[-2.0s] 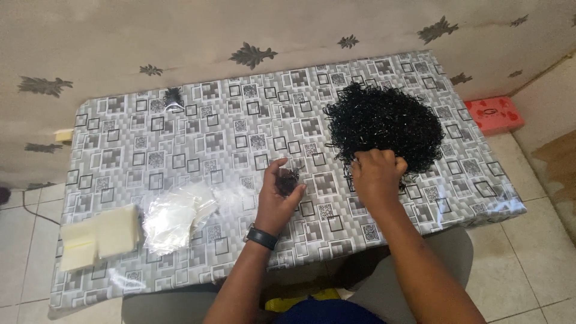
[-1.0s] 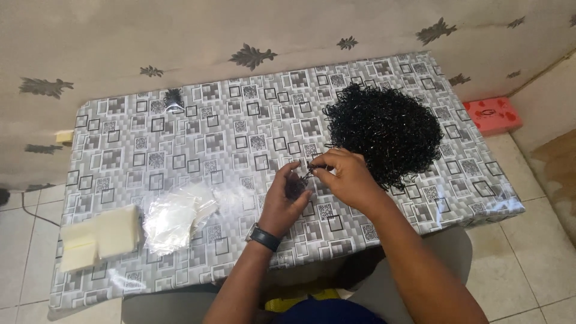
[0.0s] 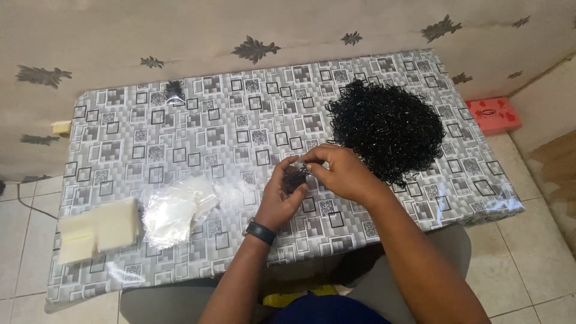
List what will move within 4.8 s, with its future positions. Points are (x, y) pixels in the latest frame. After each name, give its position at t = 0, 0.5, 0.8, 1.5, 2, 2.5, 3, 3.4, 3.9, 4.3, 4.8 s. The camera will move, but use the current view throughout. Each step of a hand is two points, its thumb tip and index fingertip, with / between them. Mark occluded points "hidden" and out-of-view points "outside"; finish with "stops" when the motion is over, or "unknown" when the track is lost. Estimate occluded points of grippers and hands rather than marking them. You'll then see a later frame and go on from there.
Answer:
left hand: (307, 186)/(296, 155) (312, 190)/(303, 161) (307, 183)/(300, 161) (298, 178)/(298, 176) (309, 189)/(306, 174) (309, 189)/(305, 172) (308, 189)/(304, 171) (312, 191)/(309, 172) (312, 190)/(310, 176) (311, 190)/(307, 169) (299, 180)/(295, 163)
right hand: (311, 166)/(301, 162) (313, 170)/(296, 158) (325, 155)/(309, 140) (364, 161)/(360, 158) (315, 168)/(310, 165) (315, 170)/(306, 167) (320, 176)/(309, 170) (305, 174)/(303, 173) (302, 168)/(302, 165) (313, 166)/(307, 170) (343, 173)/(344, 167)

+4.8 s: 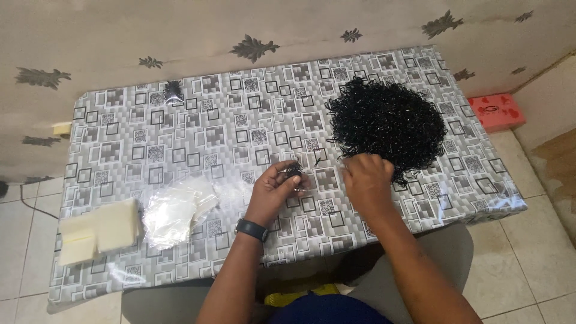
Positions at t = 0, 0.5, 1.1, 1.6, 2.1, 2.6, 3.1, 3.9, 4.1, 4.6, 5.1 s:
small clear plastic bag of black rubber bands: (292, 174) (298, 175) (300, 179) (294, 174) (223, 122) (186, 88) (186, 80) (189, 89) stops
small clear plastic bag of black rubber bands: hidden hidden hidden hidden hidden hidden hidden hidden hidden (175, 211) (255, 200)
left hand: (299, 179)/(295, 161) (305, 184)/(299, 166) (308, 190)/(305, 169) (290, 172)/(294, 164) (235, 123)/(228, 117) (188, 97)/(174, 81) (219, 110)/(206, 95) (197, 210)/(193, 198) (192, 212)/(185, 201) (175, 212)/(175, 204) (260, 196)/(253, 184)
right hand: (344, 171)/(344, 165) (345, 166)/(345, 159) (315, 164)/(304, 163) (328, 167)/(316, 156) (308, 180)/(314, 164) (308, 181)/(313, 160) (308, 179)/(313, 158) (364, 175)/(368, 162) (360, 181)/(372, 166) (357, 184)/(366, 176) (332, 192)/(329, 182)

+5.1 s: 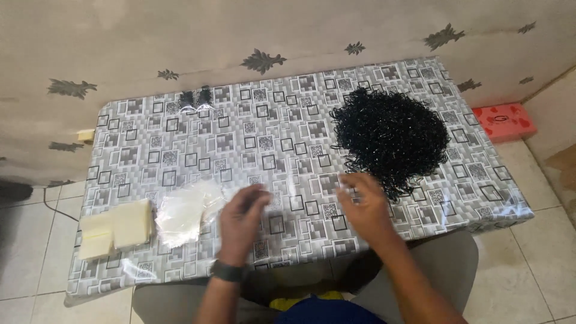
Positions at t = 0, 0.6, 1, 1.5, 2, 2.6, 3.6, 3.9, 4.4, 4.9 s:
small clear plastic bag of black rubber bands: (265, 200) (319, 197) (322, 194) (319, 189) (326, 195) (313, 184) (324, 185) stops
left hand: (270, 197)/(264, 185) (320, 197)/(317, 188) (325, 200)/(322, 183) (328, 206)/(324, 173) (333, 203)/(332, 179) (323, 190)/(313, 165) (324, 190)/(323, 179) (328, 192)/(323, 171) (333, 205)/(326, 172) (332, 201)/(328, 173)
right hand: (338, 194)/(336, 184) (327, 193)/(326, 193) (330, 195)/(330, 193) (321, 191)/(311, 193) (334, 194)/(322, 187) (365, 165)/(365, 162) (339, 182)/(334, 176) (337, 182)/(337, 183) (334, 186)/(323, 185) (338, 187)/(327, 181)

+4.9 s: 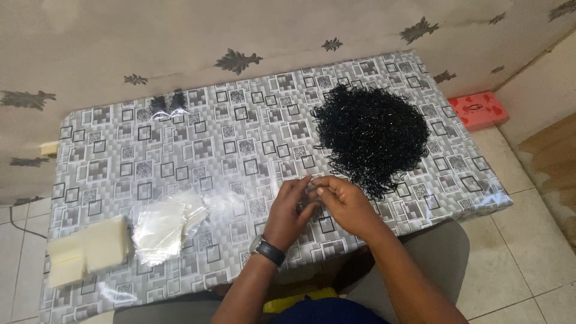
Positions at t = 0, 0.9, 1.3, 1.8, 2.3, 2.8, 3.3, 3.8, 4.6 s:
small clear plastic bag of black rubber bands: (309, 193) (299, 182) (298, 180) (298, 179) (299, 181) (292, 182) (297, 183) stops
left hand: (316, 204)/(311, 176) (309, 189)/(298, 162) (310, 191)/(299, 163) (309, 189)/(296, 162) (312, 189)/(296, 160) (308, 188)/(289, 159) (310, 192)/(296, 161) (312, 194)/(297, 161) (308, 193)/(299, 166)
right hand: (322, 191)/(310, 185) (317, 167)/(315, 164) (314, 169)/(308, 164) (314, 166)/(309, 160) (316, 161)/(305, 158) (338, 170)/(346, 155) (332, 163)/(330, 154) (316, 167)/(307, 161) (325, 166)/(307, 147)

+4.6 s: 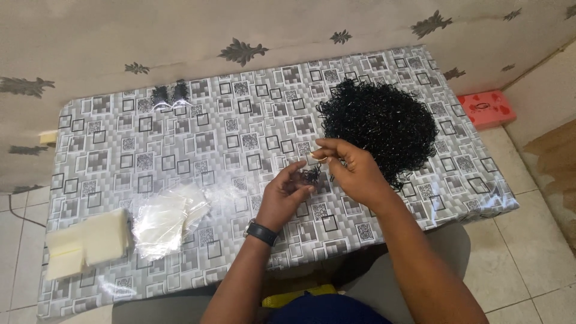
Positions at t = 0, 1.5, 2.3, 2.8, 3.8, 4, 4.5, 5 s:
small clear plastic bag of black rubber bands: (305, 178) (307, 179) (295, 168) (299, 174) (302, 175) (299, 173) (294, 173) (299, 176)
left hand: (312, 191)/(304, 162) (314, 191)/(309, 165) (306, 181)/(299, 155) (310, 184)/(304, 162) stops
right hand: (332, 164)/(314, 144) (320, 168)/(314, 166) (356, 168)/(363, 151) (351, 161)/(350, 156) (313, 157)/(307, 157) (326, 150)/(318, 145) (344, 157)/(337, 153) (317, 157)/(314, 151)

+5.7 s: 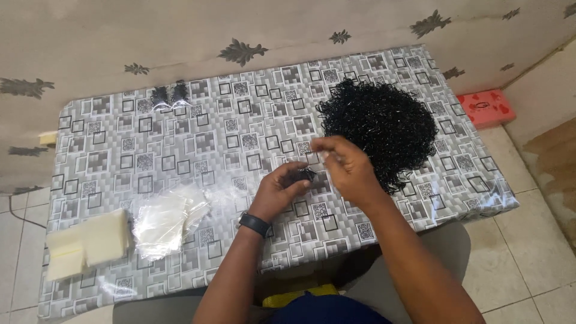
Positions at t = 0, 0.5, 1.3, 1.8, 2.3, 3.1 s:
right hand: (326, 156)/(310, 145) (357, 164)/(355, 158) (322, 164)/(319, 159) (319, 165)/(315, 163) (318, 167)/(314, 164) (325, 165)/(312, 156)

